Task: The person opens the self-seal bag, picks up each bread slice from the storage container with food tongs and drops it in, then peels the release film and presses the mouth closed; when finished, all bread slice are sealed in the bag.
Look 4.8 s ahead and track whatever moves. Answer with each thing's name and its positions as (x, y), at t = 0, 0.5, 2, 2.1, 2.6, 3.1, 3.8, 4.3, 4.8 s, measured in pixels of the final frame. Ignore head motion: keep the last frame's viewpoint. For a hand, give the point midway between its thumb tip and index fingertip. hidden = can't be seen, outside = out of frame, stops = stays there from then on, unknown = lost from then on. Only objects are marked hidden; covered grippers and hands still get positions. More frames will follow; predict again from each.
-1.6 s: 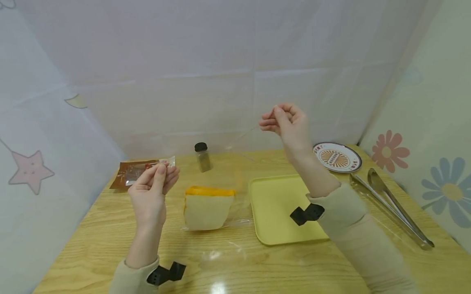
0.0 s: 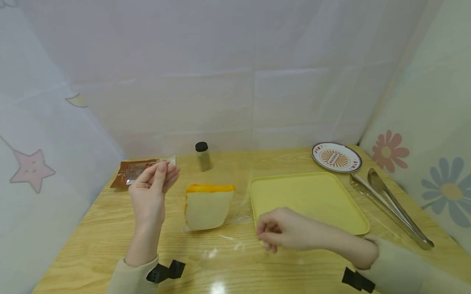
clear self-seal bag with bread slices: (210, 198) (210, 199) (210, 199) (210, 199) (210, 199) (211, 200) (213, 202) (214, 204) (216, 205)
thin release film strip: (256, 223) hidden (243, 270) stops
left hand: (161, 162) (162, 162) (162, 163) (162, 163) (159, 163) (155, 165) (161, 170) (161, 174) (163, 178)
right hand: (254, 241) (205, 272) (244, 167) (241, 169) (241, 167) (245, 163) (245, 163) (247, 164) (251, 165)

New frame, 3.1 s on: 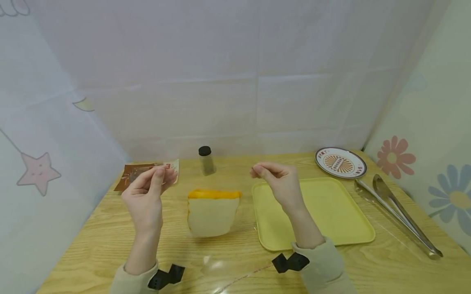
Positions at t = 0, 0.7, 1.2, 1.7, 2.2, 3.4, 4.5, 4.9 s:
clear self-seal bag with bread slices: (214, 204) (216, 207) (217, 209) (219, 209) (220, 211) (221, 213) (219, 209) (220, 209)
left hand: (159, 169) (165, 174) (164, 178) (166, 182) (166, 189) (169, 190) (170, 175) (173, 180)
right hand: (248, 168) (248, 168) (250, 169) (255, 170) (258, 174) (260, 180) (256, 172) (255, 174)

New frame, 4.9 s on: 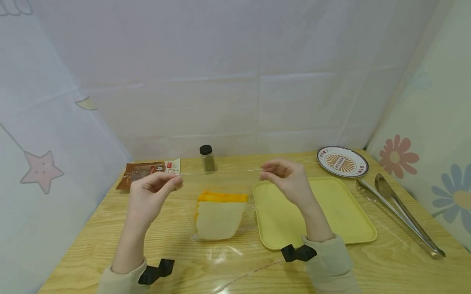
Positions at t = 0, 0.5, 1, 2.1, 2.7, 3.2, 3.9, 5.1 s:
clear self-seal bag with bread slices: (220, 207) (219, 207) (220, 207) (219, 208) (218, 207) (215, 207) (215, 204) (214, 247)
left hand: (174, 179) (173, 179) (174, 178) (173, 178) (173, 177) (169, 177) (165, 175) (154, 206)
right hand: (255, 173) (254, 174) (246, 176) (184, 182) (203, 183) (233, 179) (246, 170) (255, 201)

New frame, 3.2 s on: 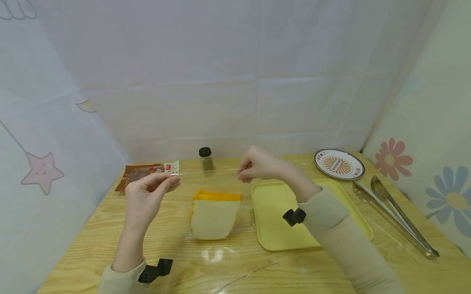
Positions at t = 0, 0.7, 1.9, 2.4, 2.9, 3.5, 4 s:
clear self-seal bag with bread slices: (215, 207) (215, 205) (214, 247) (212, 236) (212, 230) (211, 228) (210, 226)
left hand: (170, 178) (166, 176) (156, 206) (168, 189) (177, 186) (179, 191) (177, 187)
right hand: (233, 180) (246, 171) (255, 201) (243, 186) (238, 186) (238, 186) (246, 182)

